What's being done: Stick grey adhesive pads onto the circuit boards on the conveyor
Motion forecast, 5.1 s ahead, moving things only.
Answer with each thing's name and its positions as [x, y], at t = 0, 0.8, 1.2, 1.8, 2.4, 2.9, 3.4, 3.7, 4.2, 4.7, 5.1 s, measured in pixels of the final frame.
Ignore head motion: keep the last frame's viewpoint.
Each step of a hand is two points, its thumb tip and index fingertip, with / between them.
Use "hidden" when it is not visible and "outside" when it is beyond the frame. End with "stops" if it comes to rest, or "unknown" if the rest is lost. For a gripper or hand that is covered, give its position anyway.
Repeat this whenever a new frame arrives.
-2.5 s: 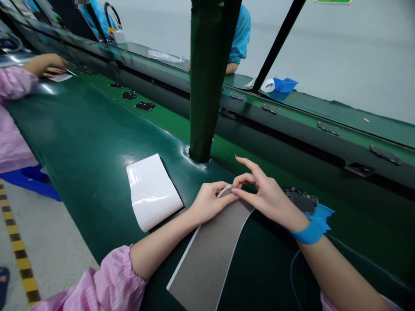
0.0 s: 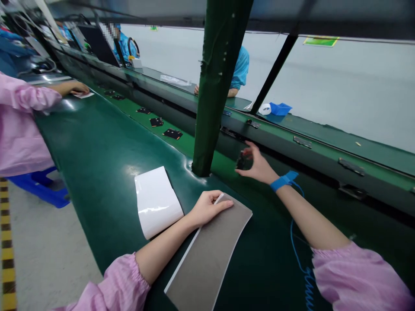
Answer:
grey adhesive pad sheet: [207, 253] [230, 274] [230, 279] [227, 278] [222, 275] [221, 275] [223, 277] [229, 259] [226, 259] [224, 258] [219, 255]
black circuit board: [244, 161] [334, 232] stops
black circuit board: [172, 134] [172, 134] [172, 134] [172, 134] [172, 134] [172, 134] [172, 134] [172, 134] [172, 134] [218, 162] [236, 161]
left hand: [235, 202]/[227, 207] [250, 212]/[237, 211] [252, 220]/[247, 213] [251, 218]/[246, 213] [250, 218]/[245, 213] [250, 216]/[245, 213] [249, 224]/[243, 220] [248, 221]/[243, 220] [249, 222]/[244, 221] [248, 222]/[244, 219] [243, 213]/[240, 212]
right hand: [236, 171]/[241, 145] [254, 222]/[253, 220] [257, 223]/[253, 216] [256, 222]/[254, 220] [263, 220]/[258, 219] [268, 217]/[264, 216] [242, 179]/[242, 181] [219, 154]/[217, 157] [220, 158]/[221, 160] [215, 169]/[218, 147] [235, 168]/[250, 142]

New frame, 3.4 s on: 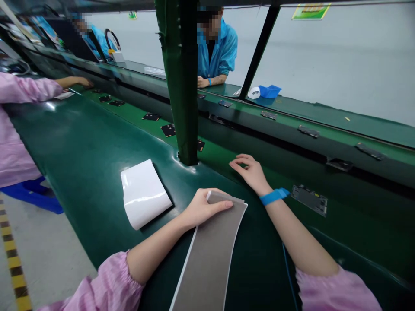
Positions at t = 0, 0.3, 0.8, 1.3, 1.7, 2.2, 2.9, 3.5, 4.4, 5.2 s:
grey adhesive pad sheet: [210, 255] [215, 237] [212, 238] [210, 237] [205, 235] [204, 238] [206, 235] [206, 237] [205, 242] [204, 241]
black circuit board: [200, 145] [200, 145] [200, 145] [204, 149] [221, 146] [229, 162] stops
left hand: [234, 203]/[230, 201] [232, 201]/[230, 201] [232, 202]/[230, 202] [232, 201]/[230, 200] [227, 194]/[226, 194] stops
right hand: [229, 163]/[230, 165] [206, 143]/[206, 145] [209, 146]/[210, 149] [204, 158]/[206, 136] [221, 153]/[235, 126] [230, 186]/[234, 194] [211, 147]/[212, 151] [215, 150]/[215, 153] [222, 149]/[235, 142] [239, 179]/[239, 183]

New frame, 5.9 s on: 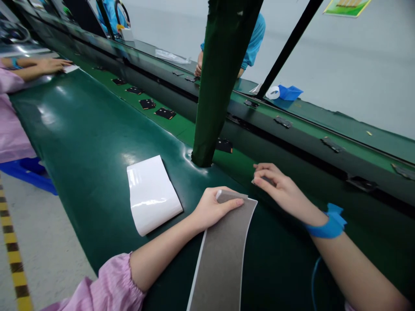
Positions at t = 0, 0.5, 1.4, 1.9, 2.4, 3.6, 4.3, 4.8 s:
grey adhesive pad sheet: [220, 255] [223, 245] [221, 247] [220, 249] [219, 251] [218, 252] [218, 254] [221, 247]
black circuit board: [224, 145] [224, 145] [224, 145] [245, 156] [246, 168] [246, 168] hidden hidden
right hand: [251, 177]/[251, 183] [232, 144]/[234, 149] [245, 153]/[246, 156] [242, 168]/[237, 147] [257, 182]/[260, 167] [248, 194]/[250, 200] [249, 177]/[251, 182] [225, 143]/[225, 146]

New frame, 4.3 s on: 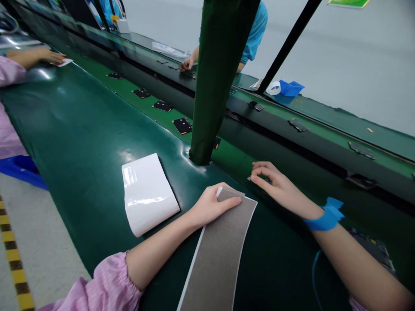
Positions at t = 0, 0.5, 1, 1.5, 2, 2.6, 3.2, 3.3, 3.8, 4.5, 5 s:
black circuit board: [217, 143] [217, 143] [217, 143] [230, 148] [257, 175] stops
black circuit board: [182, 126] [182, 126] [182, 126] [182, 126] [182, 126] [182, 126] [182, 126] [182, 126] [225, 152] [326, 217] [326, 217]
right hand: [248, 175]/[250, 180] [224, 140]/[224, 143] [228, 146]/[230, 146] [226, 158]/[230, 135] [259, 186]/[258, 187] [242, 161]/[243, 166] [230, 154]/[230, 156] [232, 155]/[234, 155] [218, 156]/[232, 133] [255, 183]/[252, 180] [242, 160]/[243, 165]

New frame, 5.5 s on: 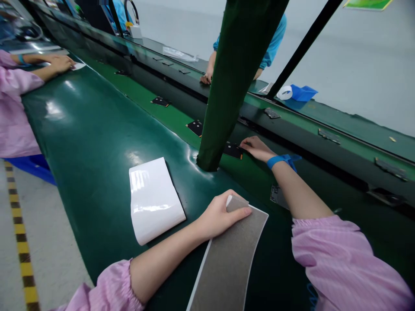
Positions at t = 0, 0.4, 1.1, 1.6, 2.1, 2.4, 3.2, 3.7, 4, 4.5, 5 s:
black circuit board: [233, 150] [233, 150] [261, 154] [278, 188] [278, 188] [278, 188] [278, 188] [278, 188] [278, 188] [278, 188] hidden
black circuit board: [195, 128] [195, 128] [195, 128] [195, 128] [195, 128] [195, 128] [232, 152] [245, 171] stops
left hand: [252, 209]/[243, 207] [252, 210]/[243, 207] [249, 212]/[242, 206] [252, 209]/[240, 208] [249, 206]/[242, 205] [248, 206]/[243, 206] [252, 210]/[245, 209] [252, 208]/[248, 208] [252, 209]/[249, 208] [253, 210]/[247, 206] [242, 204]/[245, 202]
right hand: [239, 145]/[238, 148] [242, 151]/[245, 148] [252, 161]/[264, 139] [253, 201]/[252, 204] [244, 158]/[244, 162] [235, 148]/[235, 150] [224, 158]/[233, 139] [250, 178]/[260, 154] [255, 195]/[252, 197] [256, 191]/[255, 196] [258, 201]/[260, 206]

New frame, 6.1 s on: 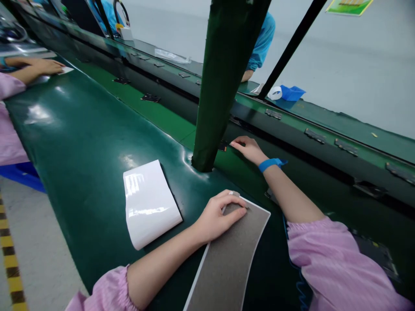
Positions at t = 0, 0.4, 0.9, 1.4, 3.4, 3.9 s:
grey adhesive pad sheet: [226, 261] [228, 257] [222, 261] [217, 263] [223, 230] [227, 235]
black circuit board: [222, 146] [222, 146] [222, 146] [232, 153] hidden hidden
left hand: [246, 209]/[248, 211] [245, 210]/[248, 214] [243, 211]/[242, 219] [245, 213]/[234, 191] [242, 201]/[230, 175] [241, 204]/[237, 185]
right hand: [230, 144]/[230, 147] [227, 143]/[227, 146] [233, 143]/[237, 134] [230, 161]/[232, 132] unknown

